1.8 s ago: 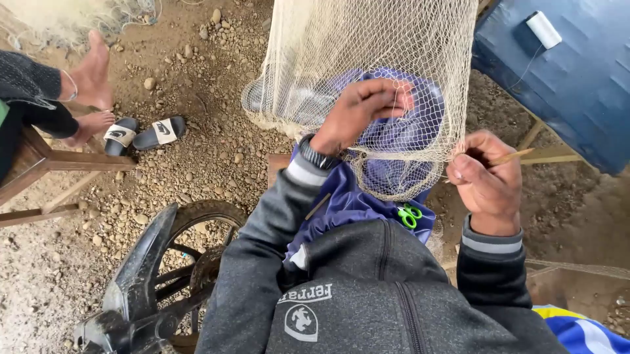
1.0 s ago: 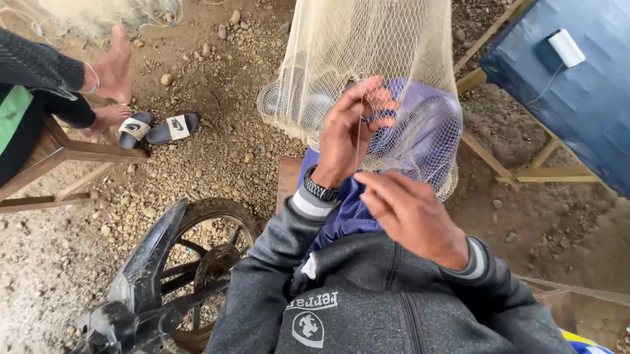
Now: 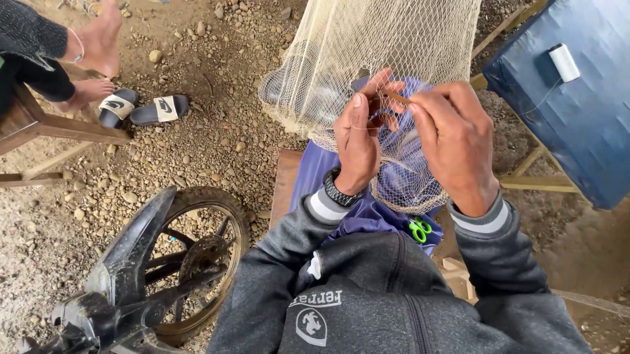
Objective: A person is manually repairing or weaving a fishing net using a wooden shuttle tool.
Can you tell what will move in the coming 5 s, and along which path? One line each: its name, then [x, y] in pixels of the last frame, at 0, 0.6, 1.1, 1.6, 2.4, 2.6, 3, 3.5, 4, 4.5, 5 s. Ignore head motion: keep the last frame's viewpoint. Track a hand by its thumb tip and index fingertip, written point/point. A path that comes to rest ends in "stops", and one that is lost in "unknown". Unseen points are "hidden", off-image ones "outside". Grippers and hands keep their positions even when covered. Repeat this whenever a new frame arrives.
cream mesh fishing net: [379, 84] [383, 68] [389, 86] [389, 90] [401, 98] [403, 99] [397, 98] [378, 95] [383, 96] [387, 92] [389, 89]
long wooden netting shuttle: [406, 102] [373, 100] [292, 243] [265, 277] [275, 291] [274, 291] [248, 280] [430, 115] [407, 145] [387, 135] [396, 145]
left hand: [358, 94]/[388, 70] [356, 111]/[381, 107] [367, 131]/[377, 101] [368, 125]/[375, 112] [375, 132]/[376, 130] [376, 136]/[377, 133] [373, 152]/[377, 149] [362, 149]/[366, 148] [367, 144]/[370, 144] [377, 138]/[379, 132] [380, 136]/[385, 132]
right hand: [416, 102]/[413, 98] [380, 105]/[375, 87] [308, 224]/[280, 237] [244, 292]/[231, 286] [239, 336]/[232, 307] [239, 338]/[230, 309] [226, 297]/[234, 290] [443, 102]/[446, 110] [417, 141]/[412, 143] [394, 135]/[391, 135] [402, 148]/[402, 146]

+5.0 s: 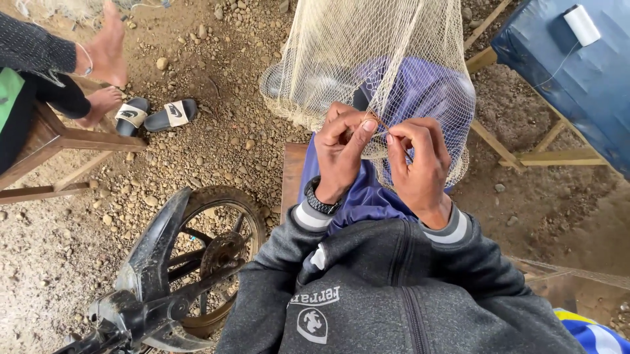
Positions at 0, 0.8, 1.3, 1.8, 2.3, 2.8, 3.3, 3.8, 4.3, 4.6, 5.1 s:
cream mesh fishing net: [376, 74] [380, 70] [373, 58] [364, 70] [369, 71] [375, 74] [383, 86] [391, 90] [384, 87] [377, 82] [379, 84]
long wooden netting shuttle: [388, 130] [385, 123] [397, 110] [410, 96] [424, 82] [403, 120] [495, 162] [391, 245] [358, 230] [369, 136] [362, 135]
left hand: [372, 122]/[376, 117] [378, 125]/[379, 120] [374, 130]/[374, 125] [373, 129]/[372, 126] [366, 132]/[370, 126] [363, 132]/[368, 124] [368, 134]/[370, 130] [378, 147]/[382, 142] [345, 135]/[350, 131] [319, 125]/[330, 114] [323, 125]/[337, 116]
right hand: [395, 132]/[393, 130] [398, 111]/[387, 94] [362, 98]/[390, 120] [389, 89]/[382, 87] [400, 98]/[399, 109] [385, 146]/[372, 131] [534, 172]/[490, 138] [374, 231]/[361, 218] [352, 243]/[332, 199] [378, 134]/[372, 130] [366, 135]/[359, 128]

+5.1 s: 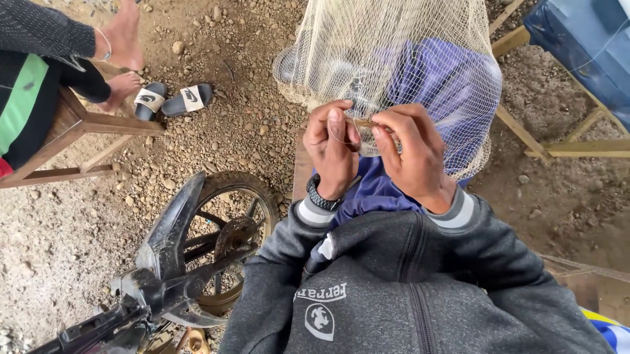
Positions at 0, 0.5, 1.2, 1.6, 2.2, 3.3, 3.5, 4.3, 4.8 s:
cream mesh fishing net: [394, 69] [395, 75] [392, 76] [386, 72] [397, 72] [372, 76] [371, 78] [385, 78] [379, 79]
long wooden netting shuttle: [374, 124] [373, 269] [574, 215] [504, 219] [305, 258] [354, 203] hidden hidden hidden
left hand: [333, 112]/[349, 103] [359, 123]/[375, 121] [392, 139]/[382, 125] [394, 133]/[394, 131] [356, 107]/[374, 126] [313, 107]/[342, 86] [311, 108]/[340, 88] [336, 128]/[360, 105] [338, 126]/[369, 106]
right hand: [378, 124]/[371, 116] [364, 251]/[360, 260] outside outside [309, 259]/[291, 262] [341, 192]/[362, 192] [348, 189]/[355, 192] [409, 147]/[406, 140] [403, 140]/[395, 137]

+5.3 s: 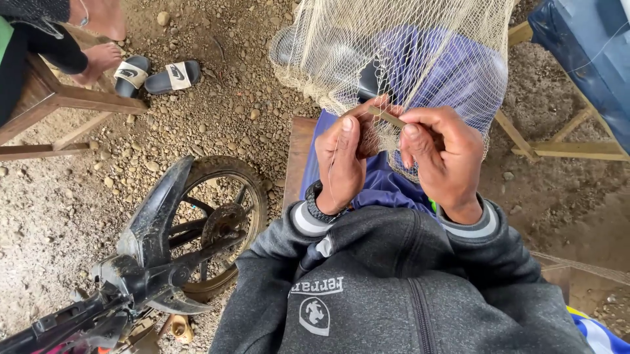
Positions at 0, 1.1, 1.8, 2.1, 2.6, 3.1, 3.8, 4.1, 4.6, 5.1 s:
cream mesh fishing net: [399, 64] [403, 50] [414, 48] [406, 51] [404, 73] [390, 66] [384, 67] [382, 70] stops
long wooden netting shuttle: hidden hidden [354, 206] [401, 198] [430, 209] [568, 251] [618, 165] outside [486, 122] [448, 121]
short flat wooden mesh gauge stick: [392, 119] [391, 106] [398, 90] [400, 85] [396, 73] [431, 101] [426, 117] [418, 127] [400, 123] [400, 122]
left hand: [344, 121]/[370, 105] [363, 103]/[382, 82] [384, 83]/[392, 73] [391, 79]/[395, 68] [381, 73]/[384, 62] [423, 101]/[420, 93] [409, 115]/[417, 110] [397, 121]/[404, 120] [387, 122]/[394, 114] [389, 127]/[392, 116]
right hand: [411, 123]/[403, 119] [404, 100]/[393, 96] [349, 195]/[346, 200] [425, 208]/[401, 193] [446, 213]/[436, 211] [526, 266]/[551, 247] outside outside [501, 115]/[490, 106] [459, 123]/[452, 117]

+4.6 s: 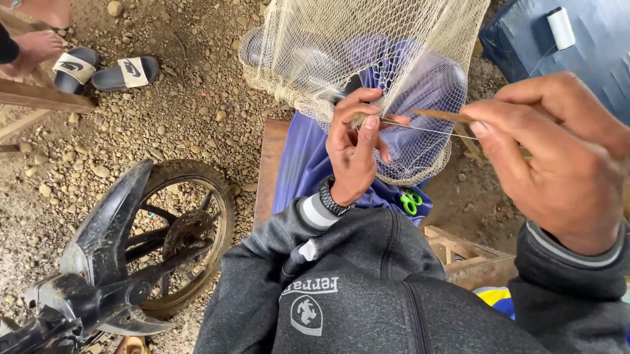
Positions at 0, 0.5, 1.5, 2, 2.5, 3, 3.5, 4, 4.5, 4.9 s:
cream mesh fishing net: [366, 69] [366, 71] [391, 42] [419, 56] [411, 55] [415, 60] [397, 63] [389, 56] [379, 55] [379, 55]
long wooden netting shuttle: [468, 119] [429, 119] [351, 89] [302, 175] [252, 264] [254, 266] [253, 251] [325, 191] [392, 96] [392, 95]
short flat wooden mesh gauge stick: [384, 120] [383, 119] [381, 113] [380, 111] [375, 119] [386, 143] [373, 125] [372, 112] [375, 124] [374, 124]
left hand: [371, 119]/[378, 111] [372, 124]/[375, 113] [369, 113]/[363, 105] [358, 105]/[361, 100] [347, 118]/[352, 110] [368, 146]/[363, 137] [350, 117]/[354, 110] [345, 117]/[347, 108] [354, 116]/[354, 118] [353, 117]/[353, 118]
right hand: [481, 112]/[472, 103] [439, 121]/[433, 115] [324, 99]/[340, 97] [238, 250]/[238, 242] [253, 258]/[253, 254] [255, 261]/[252, 258] [266, 233]/[265, 236] [321, 191]/[333, 197] [409, 65]/[418, 85] [405, 73]/[420, 88]

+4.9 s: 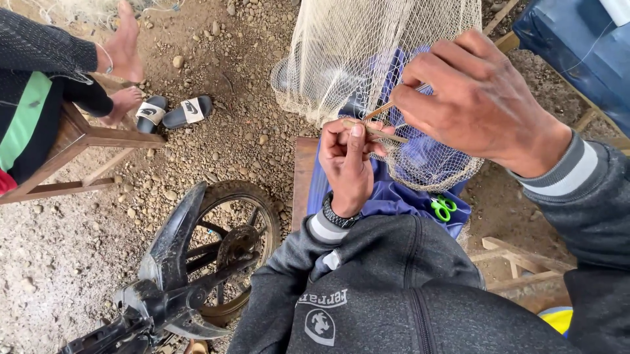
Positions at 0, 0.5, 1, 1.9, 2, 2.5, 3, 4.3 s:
cream mesh fishing net: [374, 71] [385, 67] [392, 73] [397, 84] [396, 83] [392, 83] [388, 68] [388, 75]
long wooden netting shuttle: [389, 105] [352, 129] [288, 251] [262, 257] [258, 261] [261, 267] hidden [390, 143]
short flat wooden mesh gauge stick: [378, 133] [377, 135] [375, 136] [370, 166] [370, 165] [361, 153] [361, 128] [373, 132]
left hand: [357, 129]/[358, 130] [353, 138]/[352, 136] [357, 133]/[357, 132] [363, 168]/[359, 163] [365, 170]/[357, 164] [350, 154]/[350, 149] [351, 137]/[352, 132] [352, 136]/[356, 133]
right hand: [400, 84]/[414, 95] [351, 145]/[350, 116] [284, 247]/[278, 259] [288, 252]/[267, 264] [286, 250]/[264, 262] [284, 256]/[259, 268] [372, 142]/[362, 139] [403, 152]/[402, 144]

